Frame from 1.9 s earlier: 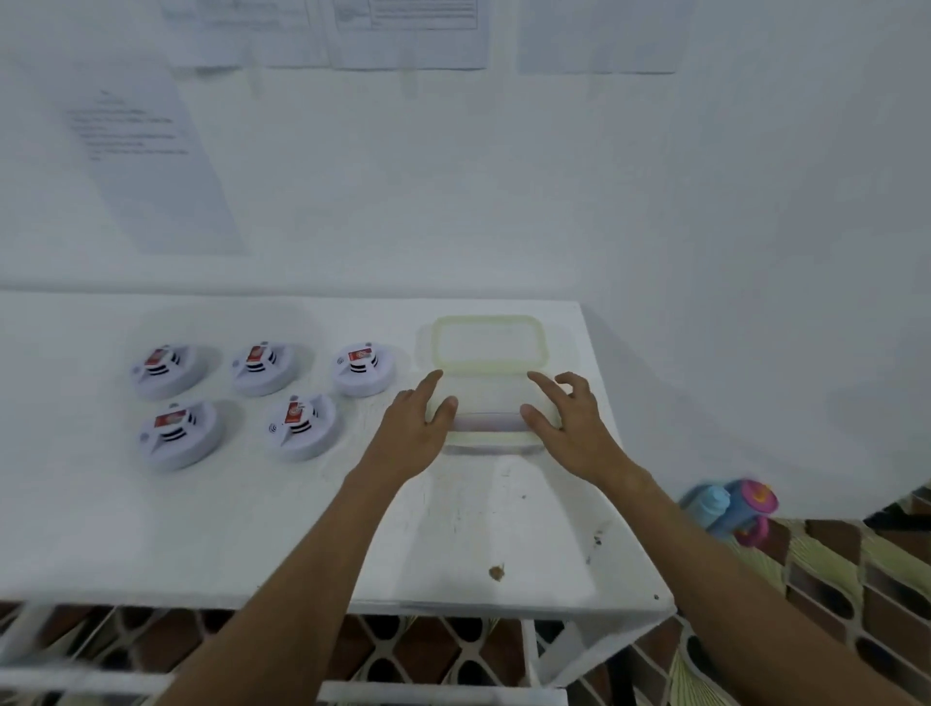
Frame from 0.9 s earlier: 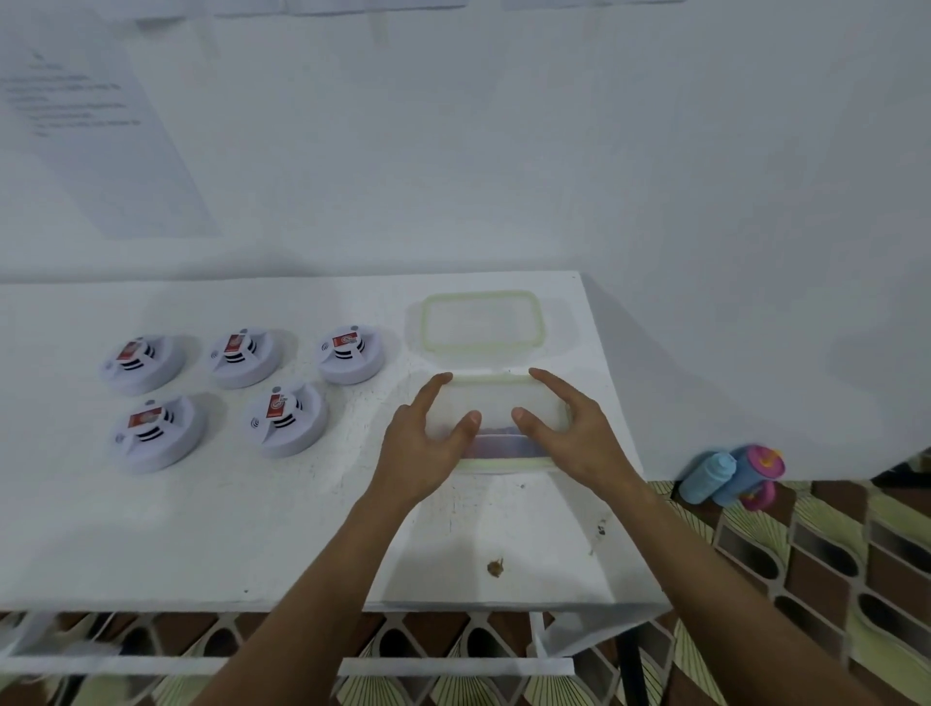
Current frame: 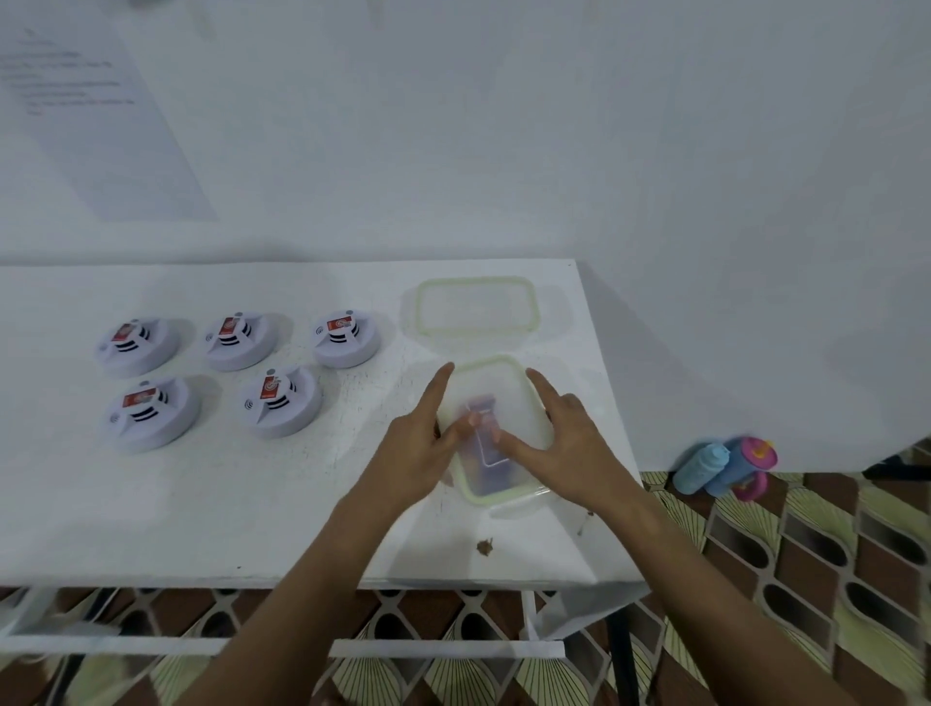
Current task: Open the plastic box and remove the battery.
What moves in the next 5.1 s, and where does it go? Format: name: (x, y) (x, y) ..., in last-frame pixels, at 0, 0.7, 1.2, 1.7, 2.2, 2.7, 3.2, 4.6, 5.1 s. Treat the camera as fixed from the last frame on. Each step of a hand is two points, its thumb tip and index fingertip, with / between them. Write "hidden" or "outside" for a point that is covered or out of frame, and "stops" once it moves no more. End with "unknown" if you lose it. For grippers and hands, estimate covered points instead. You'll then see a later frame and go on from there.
clear plastic box of batteries: (499, 444) (488, 455) (486, 453) (486, 448) (491, 446) (493, 442) (482, 432) (490, 426) (490, 426)
translucent green-rimmed lid: (496, 428) (487, 439) (484, 440) (484, 432) (490, 430) (493, 426) (482, 418) (474, 278) (471, 244)
left hand: (475, 408)/(449, 355) (468, 408)/(464, 373) (474, 410)/(462, 371) (475, 404)/(462, 366) (483, 400)/(467, 364) (475, 411)/(414, 358) (456, 382)/(433, 340) (456, 287)/(398, 242) (460, 260)/(415, 229)
right hand: (495, 429)/(528, 365) (487, 418)/(513, 365) (485, 421)/(515, 368) (485, 401)/(512, 364) (492, 399)/(520, 362) (502, 390)/(548, 364) (497, 418)/(532, 362) (490, 308)/(551, 255) (484, 268)/(541, 229)

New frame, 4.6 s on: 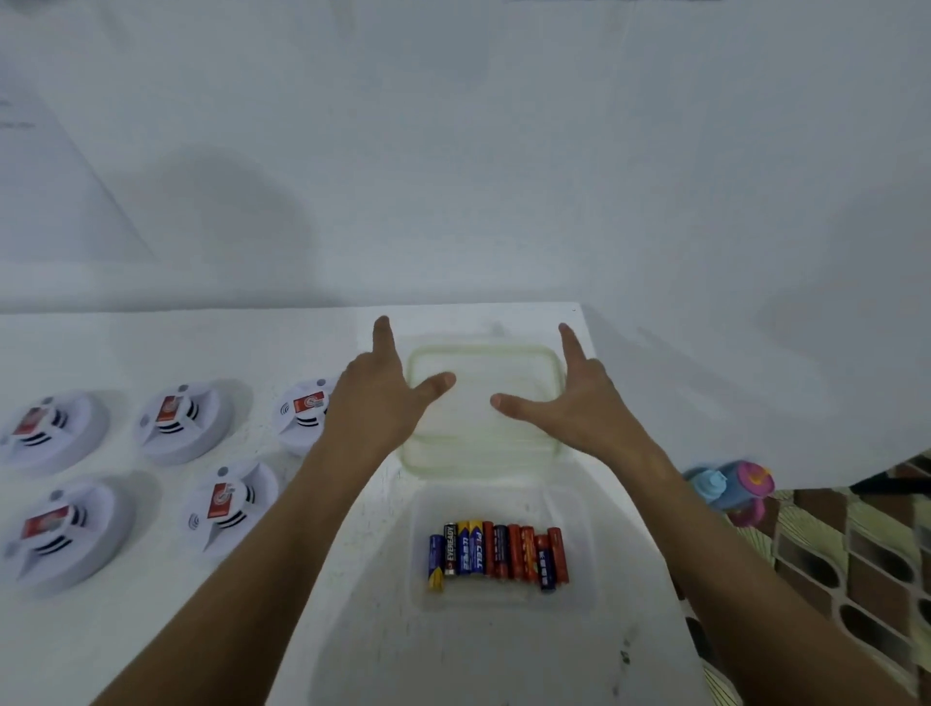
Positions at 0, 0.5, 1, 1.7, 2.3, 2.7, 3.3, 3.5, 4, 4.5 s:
translucent green-rimmed lid: (483, 393) (472, 325) (473, 336) stops
translucent green-rimmed lid: (480, 445) (480, 445) (480, 445) (474, 421) (471, 410) (483, 398) (479, 402) (479, 401) (480, 399) (476, 408)
clear plastic box: (480, 456) (480, 456) (480, 456) (474, 435) (471, 425) (483, 414) (479, 415) (479, 416) (480, 414) (476, 423)
left hand: (452, 369)/(378, 309) (452, 317)/(397, 276) (428, 346)/(381, 306) (446, 390)/(397, 367) (461, 403)/(372, 363) (463, 378)/(393, 316) (467, 370)/(460, 326) (467, 373)/(462, 335) (458, 363)/(403, 335) (461, 379)/(424, 310)
right hand: (494, 398)/(563, 321) (481, 328)/(544, 275) (513, 331)/(567, 295) (494, 393)/(549, 344) (491, 389)/(521, 336) (479, 391)/(524, 329) (475, 376)/(508, 323) (471, 380)/(513, 323) (480, 385)/(565, 321) (507, 414)/(519, 311)

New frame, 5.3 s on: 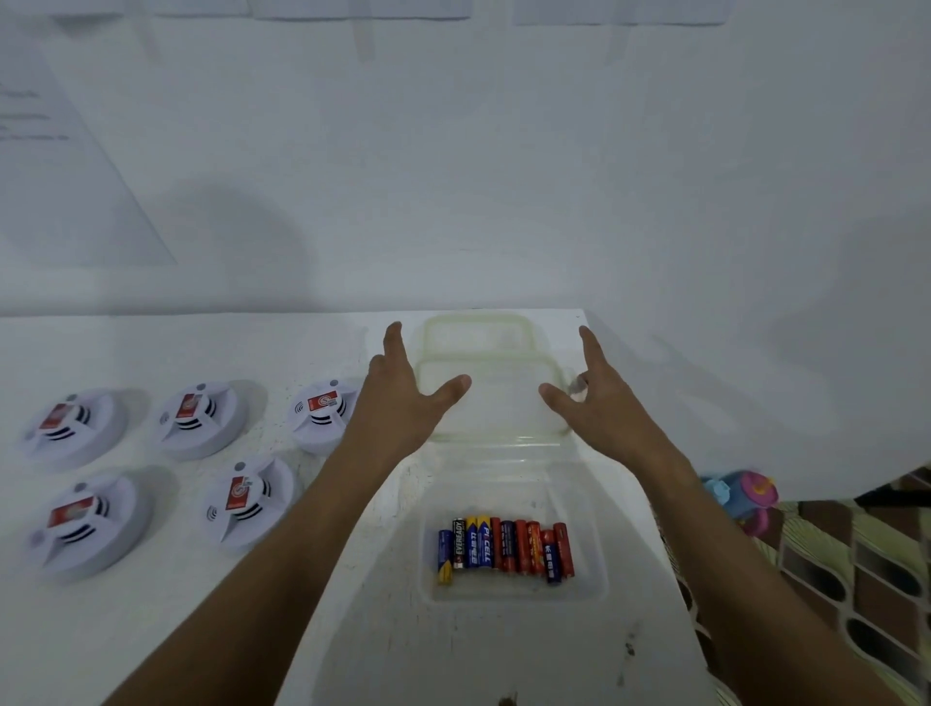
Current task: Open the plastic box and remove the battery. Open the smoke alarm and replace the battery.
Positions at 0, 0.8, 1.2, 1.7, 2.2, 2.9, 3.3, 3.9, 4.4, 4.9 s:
clear plastic box of batteries: (509, 539) (509, 539) (509, 539) (507, 544) (493, 504) (498, 485) stops
translucent green-rimmed lid: (492, 397) (482, 343) stops
clear plastic box: (492, 434) (492, 434) (492, 434) (492, 434) (483, 414) (484, 390) stops
round white smoke alarm: (249, 501) (249, 501) (249, 501) (249, 501) (249, 501) (249, 501) (249, 501) (252, 499) (297, 490) (366, 507)
blue and yellow battery with white lettering: (471, 542) (471, 542) (471, 542) (471, 542) (460, 507) (459, 485) (459, 485) (459, 485) (459, 485) hidden
left hand: (469, 373)/(395, 317) (464, 333)/(411, 288) (463, 361)/(405, 301) (492, 633)/(405, 500) (467, 564)/(391, 455) (420, 527)/(359, 417) (216, 510)/(141, 421) (209, 550)/(191, 439) (227, 540)/(213, 421) (300, 607)/(319, 442)
right hand: (541, 384)/(584, 325) (520, 337)/(562, 304) (549, 361)/(593, 311) (542, 642)/(602, 486) (521, 566)/(587, 441) (510, 548)/(577, 404) (268, 567)/(307, 420) (235, 560)/(281, 433) (255, 565)/(289, 419) (354, 607)/(351, 457)

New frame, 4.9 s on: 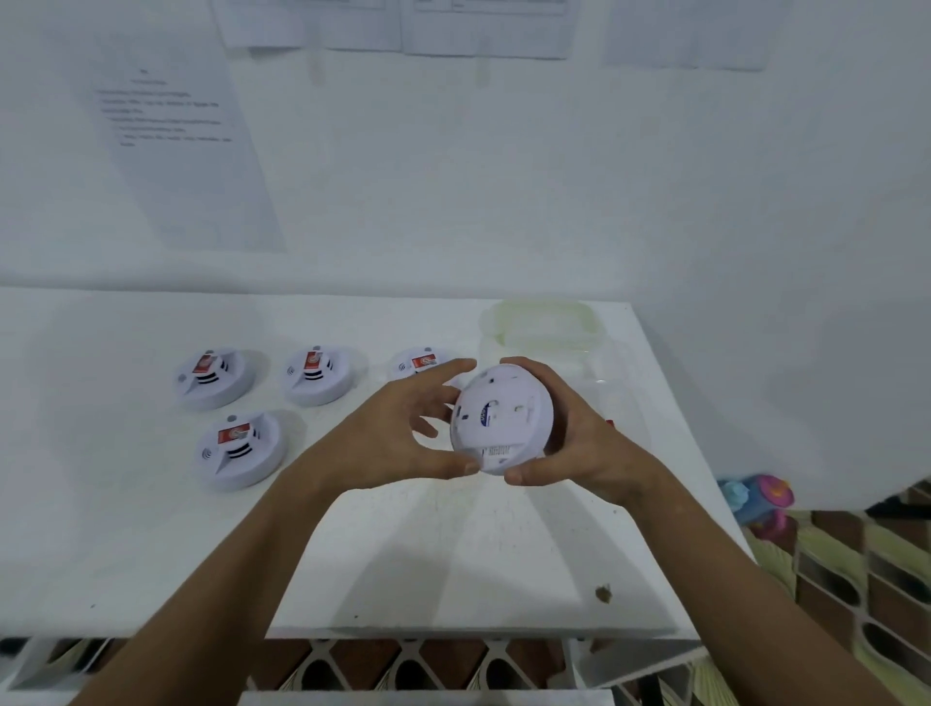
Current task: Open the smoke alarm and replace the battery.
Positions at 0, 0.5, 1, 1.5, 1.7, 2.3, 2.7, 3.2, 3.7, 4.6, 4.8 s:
round white smoke alarm: (502, 418) (506, 420) (502, 413) (508, 408) (504, 408) (509, 417) (543, 417) (552, 425) (514, 420) (562, 381) (578, 373)
white mounting plate: (495, 413) (502, 413) (499, 410) (501, 404) (498, 404) (501, 413) (449, 386) (439, 469) stops
blue and yellow battery: hidden hidden hidden hidden hidden hidden (517, 417) (522, 425) (479, 419) (538, 375) (554, 366)
blue and yellow battery: hidden hidden hidden hidden hidden hidden (530, 416) (537, 423) (494, 419) (548, 380) (563, 372)
left hand: (477, 470)/(476, 361) (486, 470)/(496, 374) (494, 444)/(491, 378) (509, 438)/(488, 382) (511, 437)/(481, 386) (508, 448)/(489, 398) (468, 424)/(439, 387) (444, 502)/(423, 479) (470, 431)/(485, 390) (541, 403)/(544, 354) (563, 388)/(566, 338)
right hand: (508, 481)/(495, 377) (505, 489)/(501, 371) (494, 478)/(494, 369) (497, 464)/(502, 369) (495, 464)/(500, 370) (495, 471)/(503, 379) (535, 475)/(542, 385) (543, 487)/(551, 385) (495, 477)/(515, 380) (546, 420)/(556, 346) (567, 414)/(575, 338)

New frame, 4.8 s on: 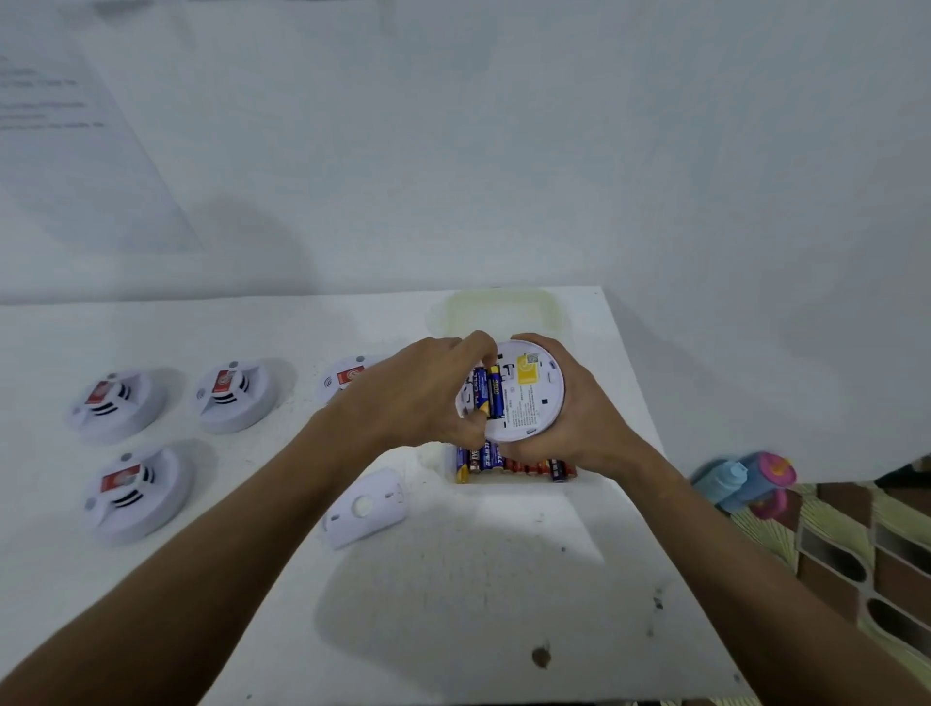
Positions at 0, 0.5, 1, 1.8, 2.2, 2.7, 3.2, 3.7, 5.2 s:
round white smoke alarm: (515, 390) (557, 370) (577, 362) (563, 357) (559, 354) (552, 350) (550, 346) (545, 354) (542, 340)
blue and yellow battery: (479, 389) (528, 369) (474, 365) (466, 379) stops
blue and yellow battery: (495, 392) (539, 369) (564, 357) (549, 354) (542, 351) (536, 352) (535, 343) (531, 350) (523, 336)
left hand: (490, 415)/(495, 351) (536, 380)/(529, 353) (475, 344)/(472, 359) (494, 338)/(496, 322) (532, 363)/(539, 323) (536, 379)/(532, 345) (533, 372)/(529, 320) (533, 385)/(530, 329) (531, 367)/(509, 330)
right hand: (499, 443)/(510, 348) (542, 425)/(550, 334) (563, 418)/(583, 319) (548, 413)/(565, 319) (543, 409)/(554, 316) (533, 398)/(545, 309) (532, 392)/(546, 304) (531, 400)/(541, 313) (527, 390)/(537, 304)

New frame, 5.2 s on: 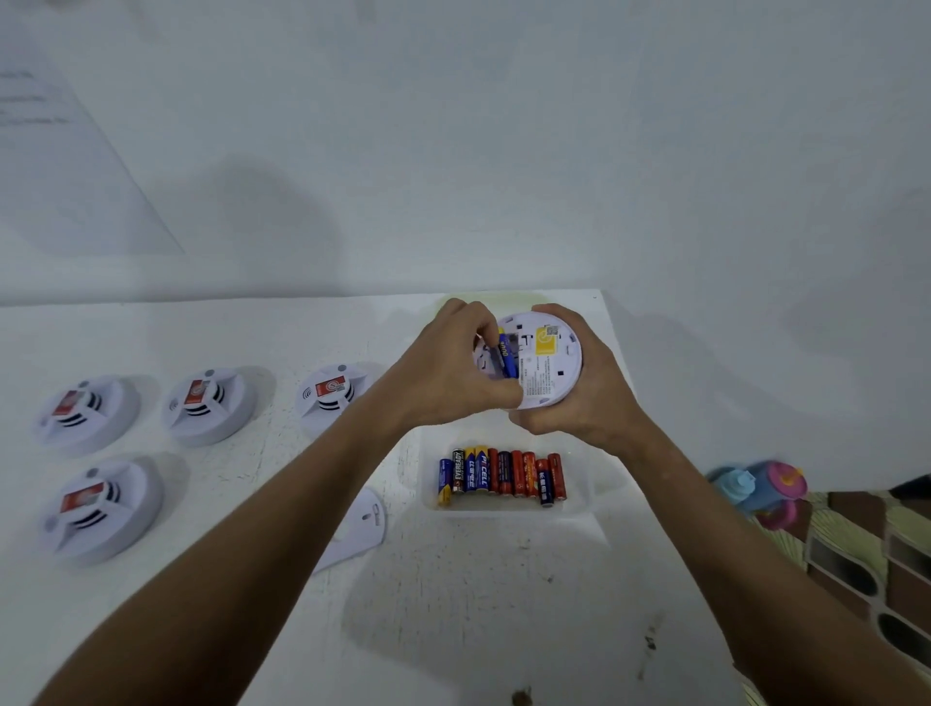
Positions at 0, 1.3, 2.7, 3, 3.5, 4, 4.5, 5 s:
round white smoke alarm: (531, 360) (579, 382) (591, 467) (592, 467) (580, 447) (570, 439) (540, 442) (590, 445)
blue and yellow battery: (508, 357) (465, 393) (485, 402) stops
blue and yellow battery with white lettering: (470, 470) (470, 470) (488, 460) (489, 453) (537, 450) (533, 449) (503, 447) (556, 447)
left hand: (518, 390)/(494, 349) (468, 371)/(462, 356) (493, 465)/(490, 433) (497, 450)/(495, 446) (543, 452)/(536, 442) (545, 471)/(509, 375) (512, 468)/(488, 378) (474, 481)/(492, 408)
right hand: (513, 415)/(527, 319) (562, 442)/(585, 343) (580, 540)/(590, 419) (583, 542)/(590, 417) (567, 512)/(572, 397) (556, 502)/(561, 387) (523, 504)/(532, 390) (575, 508)/(586, 398)

